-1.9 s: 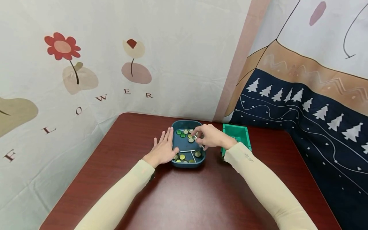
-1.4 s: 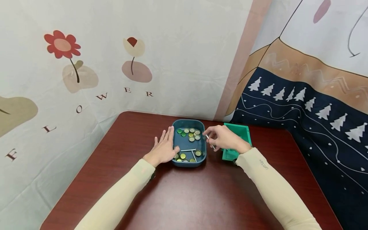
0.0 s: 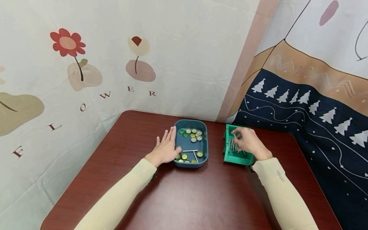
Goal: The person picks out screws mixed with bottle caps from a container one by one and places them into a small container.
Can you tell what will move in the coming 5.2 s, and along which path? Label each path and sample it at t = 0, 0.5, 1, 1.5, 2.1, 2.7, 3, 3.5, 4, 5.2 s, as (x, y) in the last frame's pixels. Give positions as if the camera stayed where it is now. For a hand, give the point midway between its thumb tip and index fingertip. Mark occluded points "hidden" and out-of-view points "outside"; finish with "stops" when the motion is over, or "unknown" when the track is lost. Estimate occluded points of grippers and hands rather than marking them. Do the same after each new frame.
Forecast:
long silver screw: (195, 157) (195, 157) (195, 157) (195, 157) (195, 157) (195, 157) (195, 157) (198, 157) (199, 157) (197, 144)
right hand: (228, 137) (228, 137) (226, 135) (210, 136) (191, 144) (187, 153) (187, 153) (187, 153) (186, 153) (188, 141)

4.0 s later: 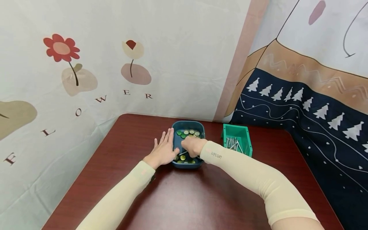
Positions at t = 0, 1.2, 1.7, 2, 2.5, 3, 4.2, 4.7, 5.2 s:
long silver screw: (197, 157) (195, 144) (199, 140) (206, 140) (218, 138) (226, 136) (234, 141) hidden hidden
right hand: (184, 154) (185, 142) (191, 138) (197, 137) (209, 135) (217, 133) (228, 135) (227, 132) (219, 129)

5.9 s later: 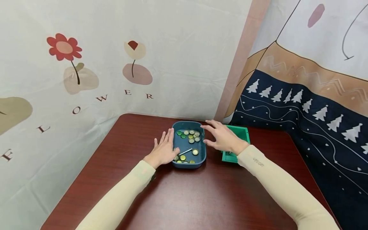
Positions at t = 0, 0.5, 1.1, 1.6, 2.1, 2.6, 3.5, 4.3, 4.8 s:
long silver screw: (185, 152) (185, 152) (185, 152) (183, 152) (184, 149) (186, 144) (195, 138) (210, 134) (221, 132)
right hand: (198, 134) (183, 143) (177, 155) (176, 152) (177, 151) (179, 146) (188, 138) (203, 133) (214, 131)

